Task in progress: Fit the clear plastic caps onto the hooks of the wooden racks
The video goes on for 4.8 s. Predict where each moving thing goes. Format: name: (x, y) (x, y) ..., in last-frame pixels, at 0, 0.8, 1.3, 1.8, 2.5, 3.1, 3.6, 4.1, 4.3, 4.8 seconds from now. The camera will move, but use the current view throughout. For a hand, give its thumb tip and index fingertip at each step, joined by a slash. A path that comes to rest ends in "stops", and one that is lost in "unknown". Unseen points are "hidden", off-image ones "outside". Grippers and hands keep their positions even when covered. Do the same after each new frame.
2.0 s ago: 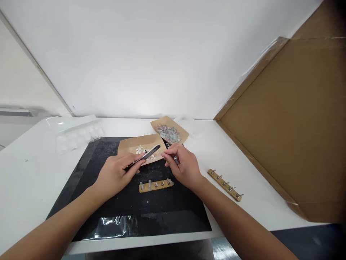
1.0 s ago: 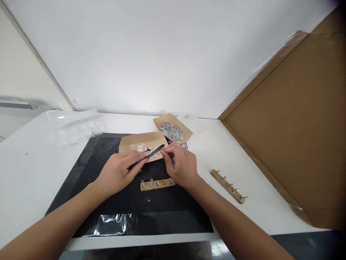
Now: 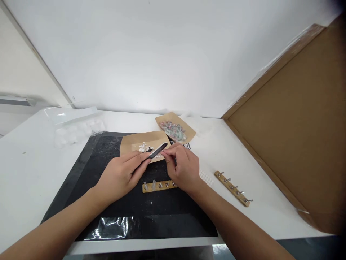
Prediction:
clear plastic nail-shaped cap: (162, 152) (159, 153) (160, 151) (158, 151) (157, 151) (154, 154) (160, 148) (155, 156) (158, 149) (159, 147)
left hand: (147, 162)/(152, 156) (146, 161)/(154, 157) (146, 163)/(155, 157) (146, 160)/(152, 156) (147, 160)/(153, 160) (147, 160)/(151, 162) stops

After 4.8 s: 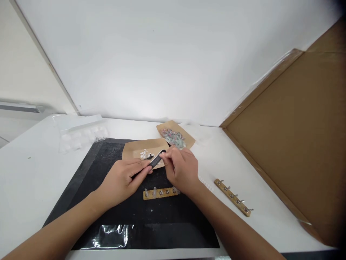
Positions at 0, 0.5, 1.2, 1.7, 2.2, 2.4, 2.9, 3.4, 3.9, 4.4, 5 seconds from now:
black nail file: (153, 163) (152, 163) (152, 162) (146, 157) (146, 158) (147, 159) (148, 160) (147, 161) (148, 160) (143, 158) (141, 156)
clear plastic nail-shaped cap: (161, 155) (157, 162) (162, 156) (167, 158) (157, 168) (159, 170) (160, 172) (159, 175) (159, 174) (164, 184) (161, 192)
left hand: (150, 169)/(154, 170) (149, 168)/(154, 169) (150, 168)/(154, 167) (145, 164)/(149, 158) (151, 171)/(158, 171) (152, 172)/(160, 173) (155, 176)/(159, 170) (157, 176)/(158, 176) (158, 176)/(158, 177) (153, 170)/(154, 172) (150, 166)/(149, 171)
right hand: (161, 157)/(166, 164) (161, 159)/(165, 166) (163, 157)/(166, 162) (169, 158)/(171, 162) (161, 168)/(169, 171) (162, 170)/(169, 173) (160, 175)/(168, 182) (156, 179)/(165, 183) (157, 180)/(158, 171) (161, 193)/(163, 181) (159, 201)/(161, 189)

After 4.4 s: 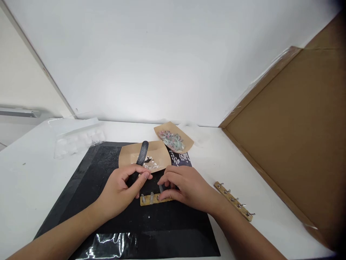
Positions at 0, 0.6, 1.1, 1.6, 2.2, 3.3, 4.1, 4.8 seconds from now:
clear plastic nail-shaped cap: (161, 188) (158, 197) stops
right hand: (158, 199)/(160, 185) (156, 207)/(158, 194) (155, 207)/(158, 195) (156, 210)/(159, 195) (156, 210)/(160, 195) (159, 200)/(159, 200) (158, 204)/(160, 202) (159, 199)/(160, 198)

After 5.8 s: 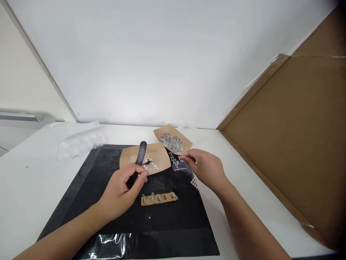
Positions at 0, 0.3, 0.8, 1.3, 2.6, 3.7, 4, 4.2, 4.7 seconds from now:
clear plastic nail-shaped cap: hidden hidden hidden (178, 152) (156, 178) stops
left hand: (145, 174)/(147, 177) (145, 174)/(146, 178) (146, 175)/(147, 179) (146, 174)/(147, 178) (153, 187)/(157, 179) (150, 179)/(150, 178) (150, 177)/(149, 176) (150, 177)/(149, 176) (150, 180)/(150, 178)
right hand: (184, 155)/(185, 161) (187, 155)/(181, 150) (177, 159)/(176, 153) (184, 156)/(178, 154) (158, 175)/(162, 167) (156, 183)/(160, 175) (158, 184)/(160, 173) (157, 186)/(158, 174) (157, 179)/(162, 173)

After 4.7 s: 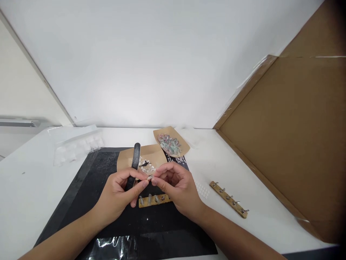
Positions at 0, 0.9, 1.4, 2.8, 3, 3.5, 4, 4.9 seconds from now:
black nail file: (135, 164) (131, 162) (131, 162) (145, 172) (149, 176) (150, 176) (148, 175) (146, 174)
clear plastic nail-shaped cap: (150, 178) (178, 146) hidden hidden hidden hidden hidden hidden
clear plastic nail-shaped cap: hidden hidden (177, 147) (159, 166) (158, 167) (155, 171) (151, 172) (151, 169)
left hand: (146, 181)/(146, 180) (143, 175)/(140, 177) (144, 175)/(141, 176) (146, 177)/(150, 169) (152, 181)/(155, 176) (150, 181)/(154, 173) (147, 178)/(153, 174) (146, 176)/(152, 181)
right hand: (152, 180)/(157, 174) (181, 150)/(179, 147) (179, 148)/(178, 147) (162, 166)/(160, 167) (162, 168)/(159, 169) (159, 173)/(159, 177) (155, 170)/(158, 179) (153, 169)/(157, 178)

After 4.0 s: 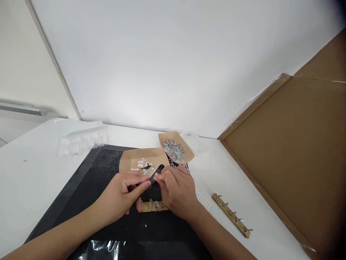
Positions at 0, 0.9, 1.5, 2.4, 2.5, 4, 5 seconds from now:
black nail file: (152, 178) (150, 177) (150, 173) (151, 176) (151, 174) (136, 153) (133, 170)
clear plastic nail-shaped cap: (155, 176) (156, 173) (157, 169) (156, 170) (158, 167) (159, 175) (160, 180)
left hand: (152, 182)/(156, 178) (150, 179)/(155, 185) (151, 177)/(149, 196) (149, 179)/(145, 199) (148, 179)/(145, 197) (132, 161)/(138, 152) (146, 179)/(151, 179)
right hand: (160, 174)/(162, 184) (158, 173)/(161, 182) (159, 172)/(162, 183) (159, 170)/(162, 179) (159, 170)/(163, 179) (162, 176)/(163, 178) (163, 182)/(166, 185)

